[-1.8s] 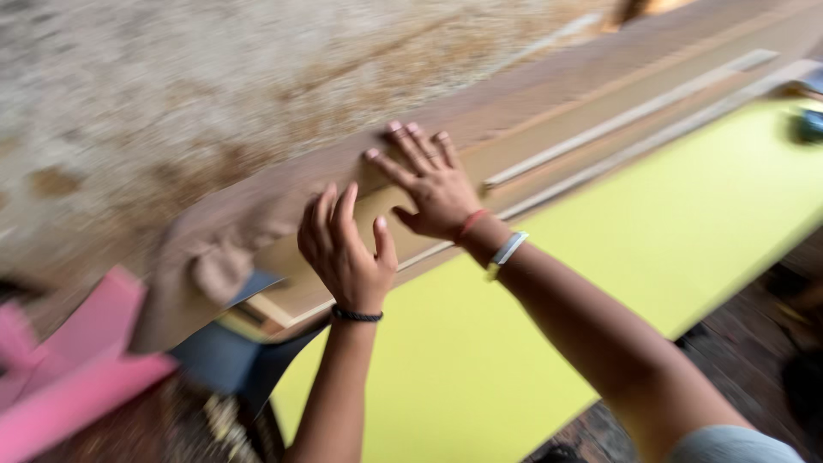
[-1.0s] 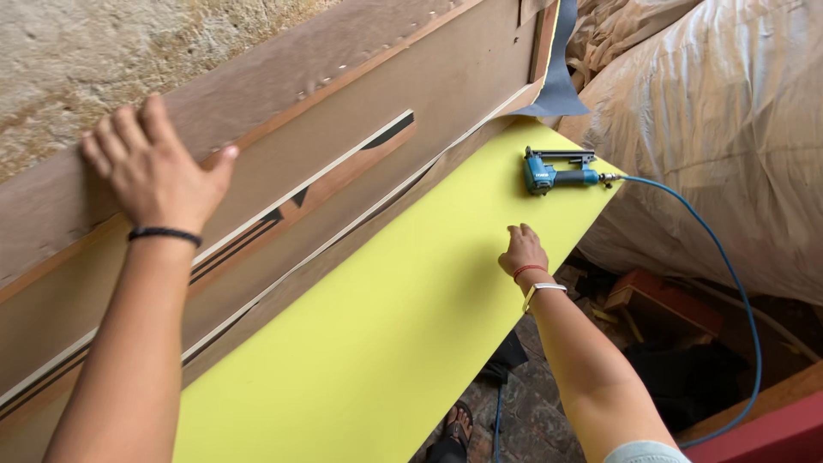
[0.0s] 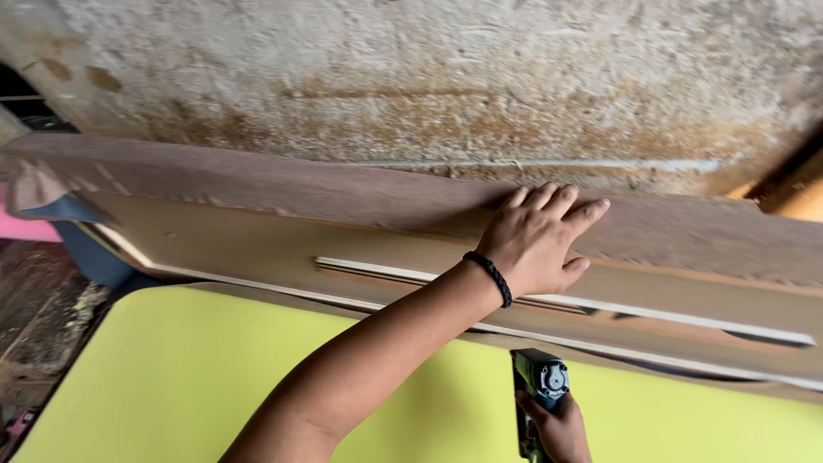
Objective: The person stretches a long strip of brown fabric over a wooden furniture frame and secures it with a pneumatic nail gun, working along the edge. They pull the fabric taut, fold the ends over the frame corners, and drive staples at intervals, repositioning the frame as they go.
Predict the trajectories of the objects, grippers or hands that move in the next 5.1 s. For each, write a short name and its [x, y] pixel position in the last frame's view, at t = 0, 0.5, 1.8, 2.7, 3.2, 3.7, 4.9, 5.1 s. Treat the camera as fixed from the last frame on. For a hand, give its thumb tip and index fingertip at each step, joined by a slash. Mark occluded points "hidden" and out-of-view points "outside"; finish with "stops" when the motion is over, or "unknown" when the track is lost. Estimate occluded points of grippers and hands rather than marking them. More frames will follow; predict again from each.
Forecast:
blue pneumatic staple gun: [540, 392] [275, 285] [94, 291] [62, 280] [68, 283] [74, 273] outside outside
wooden frame covered with brown fabric: [527, 270] [309, 250] [195, 252] [195, 252] [195, 252] [195, 252] [369, 327] [426, 321]
left hand: [574, 254]/[584, 188] [215, 189]/[203, 149] [206, 244]/[209, 242] [212, 246]/[217, 249] [208, 242]/[214, 248] [208, 246]/[207, 244] [310, 247]/[300, 192] [434, 280]/[428, 215]
right hand: [520, 394]/[529, 387] [272, 307]/[295, 285] [125, 326]/[142, 279] [104, 306]/[118, 268] [109, 302]/[128, 273] [119, 302]/[134, 267] outside outside

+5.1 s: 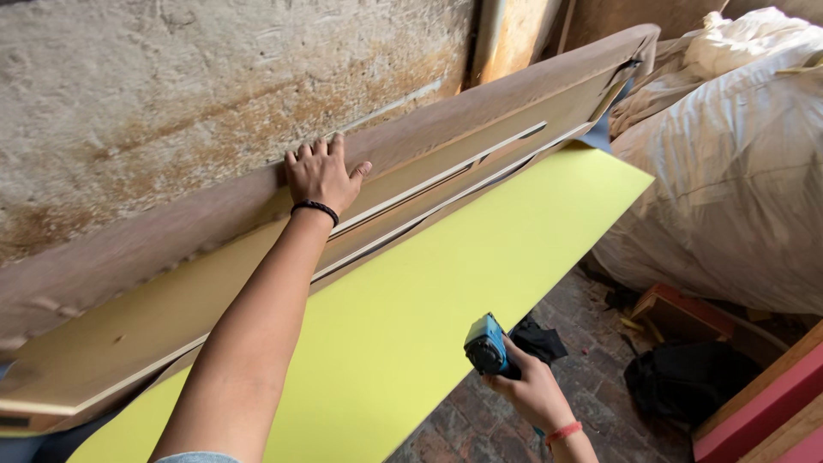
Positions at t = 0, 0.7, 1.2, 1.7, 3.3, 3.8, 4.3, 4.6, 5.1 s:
blue pneumatic staple gun: [490, 350] [553, 268] [575, 228] [607, 212] stops
wooden frame covered with brown fabric: [379, 193] [445, 158] [441, 152] [421, 162] outside outside [363, 174] [496, 202] [535, 198]
left hand: [368, 165]/[335, 134] [475, 112]/[436, 97] [434, 109]/[395, 100] [390, 123]/[358, 113] outside unknown
right hand: [486, 378]/[493, 331] [535, 303]/[529, 265] [558, 256]/[551, 226] [512, 227]/[507, 224] [549, 24]/[544, 23] unknown

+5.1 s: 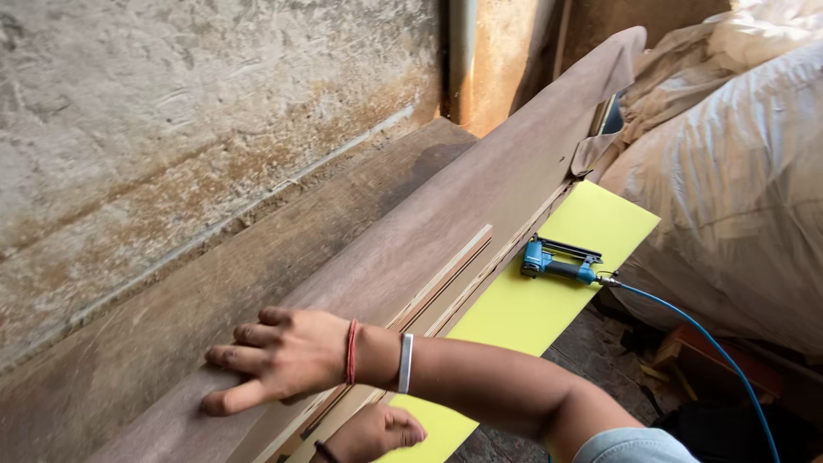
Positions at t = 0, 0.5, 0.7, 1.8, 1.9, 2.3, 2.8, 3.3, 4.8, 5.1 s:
wooden frame covered with brown fabric: [379, 309] [429, 274] [419, 258] [477, 210] [483, 208] [489, 208] [491, 204] [496, 202] [536, 169] [523, 175]
left hand: [412, 426]/[421, 427] [366, 267]/[318, 235] [353, 255]/[305, 256] [550, 116]/[513, 110] [552, 118]/[515, 111] [565, 123]/[526, 114] [570, 125]/[533, 115] [563, 117]/[525, 109] [599, 93]/[550, 87] [569, 66]/[532, 98]
right hand: [254, 378]/[217, 403] [424, 289]/[418, 261] [512, 275]/[518, 257] [545, 130]/[537, 151] [547, 131]/[541, 147] [557, 143]/[556, 155] [564, 146]/[565, 163] [581, 127]/[575, 142] [623, 113]/[593, 133] [602, 116]/[593, 121]

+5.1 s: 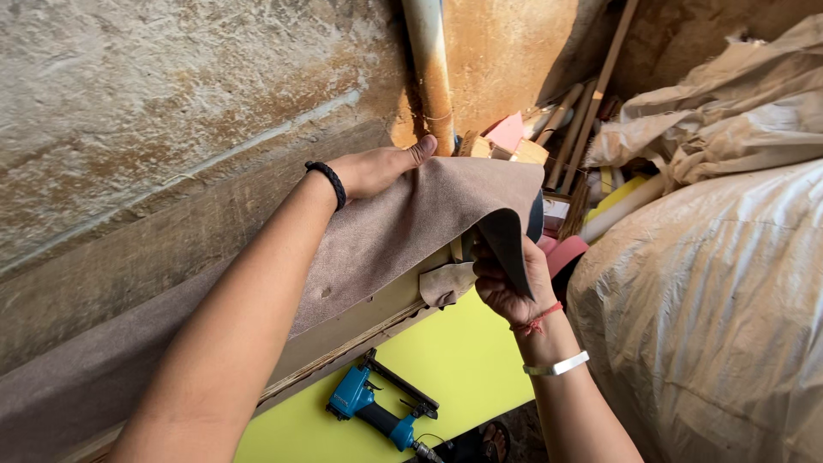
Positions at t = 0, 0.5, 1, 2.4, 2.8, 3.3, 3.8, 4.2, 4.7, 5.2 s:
blue pneumatic staple gun: [381, 404] [381, 404] [381, 404] [381, 404] [396, 395] [507, 294] [501, 270] [497, 267] [489, 258] [474, 247]
wooden frame covered with brown fabric: [283, 328] [290, 311] [278, 325] [237, 347] [234, 355] [223, 355] [219, 354] [208, 369] [208, 360] [205, 346]
left hand: [429, 148]/[420, 159] [387, 129]/[415, 163] [417, 163]/[435, 173] [446, 243]/[429, 244] [446, 244]/[430, 244] [441, 239]/[424, 241] [439, 246]/[422, 255] [414, 264]/[402, 244] [429, 224]/[431, 223] [440, 239]/[442, 261]
right hand: [503, 229]/[481, 234] [597, 73]/[603, 102] [452, 313]/[442, 334] [382, 410]/[393, 389] [385, 419]/[384, 382] [478, 310]/[483, 306] [473, 281]/[477, 262] [468, 280]/[474, 258] [459, 278]/[462, 260] [448, 269]/[453, 258]

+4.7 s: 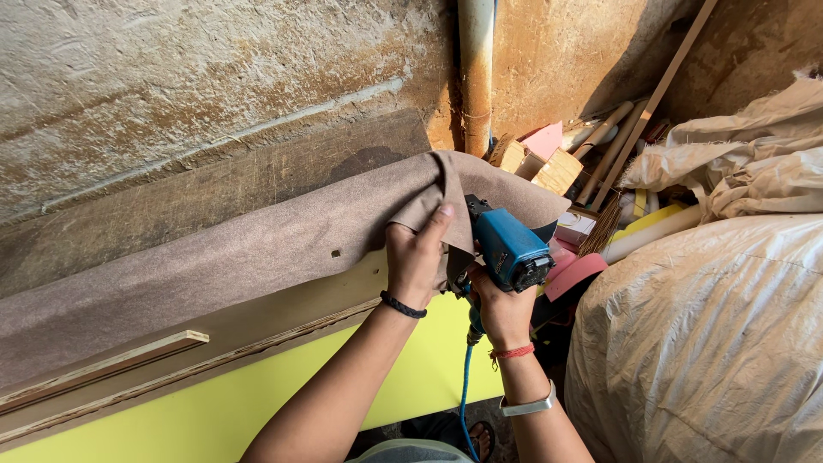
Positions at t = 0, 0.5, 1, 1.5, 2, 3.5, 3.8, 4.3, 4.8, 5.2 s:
blue pneumatic staple gun: [502, 250] [489, 237] [497, 245] [494, 241] [484, 258] [476, 286] [465, 277] [499, 272] [477, 294] [429, 353]
wooden frame covered with brown fabric: [231, 296] [231, 282] [238, 286] [237, 285] [236, 299] [233, 299] [229, 303] [233, 307] [226, 295] [179, 306]
left hand: [450, 208]/[452, 209] [457, 223]/[456, 245] [433, 222]/[429, 242] [433, 227]/[429, 244] [438, 237]/[428, 258] [430, 236]/[438, 252] [428, 240]/[438, 245] [430, 240]/[435, 255] [426, 228]/[427, 244] [426, 296]/[425, 295]
right hand: [471, 267]/[477, 250] [462, 257]/[469, 248] [469, 265]/[476, 255] [468, 259]/[475, 245] [461, 274]/[469, 273] [452, 299]/[462, 287] [443, 289]/[457, 277] [468, 289]/[480, 283] [461, 319]/[475, 307] [404, 326]/[408, 307]

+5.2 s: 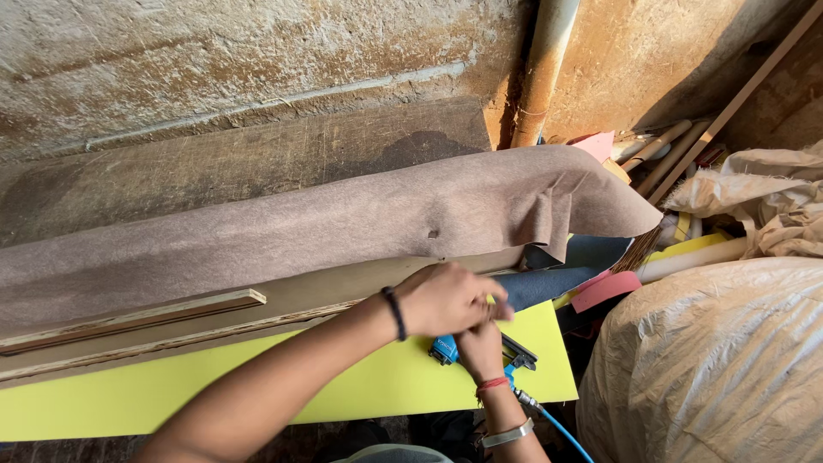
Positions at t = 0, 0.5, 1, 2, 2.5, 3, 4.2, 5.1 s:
blue pneumatic staple gun: [478, 350] [458, 375] [458, 375] [458, 375] [491, 373] [481, 344] [479, 268] [376, 360]
wooden frame covered with brown fabric: [257, 270] [305, 279] [371, 283] [333, 275] [304, 282] [306, 281] [304, 271] [256, 299]
left hand: [507, 296]/[499, 294] [377, 202]/[415, 236] [616, 248]/[655, 193] [496, 256]/[552, 186] [448, 227]/[517, 159] [441, 226]/[506, 157] [431, 202]/[498, 156] [267, 237]/[336, 263]
right hand: [452, 319]/[457, 301] [522, 245]/[516, 221] [570, 309]/[566, 270] [523, 258]/[496, 242] [437, 331]/[468, 318] [469, 355]/[488, 326] [462, 276]/[473, 279] [366, 304]/[345, 282]

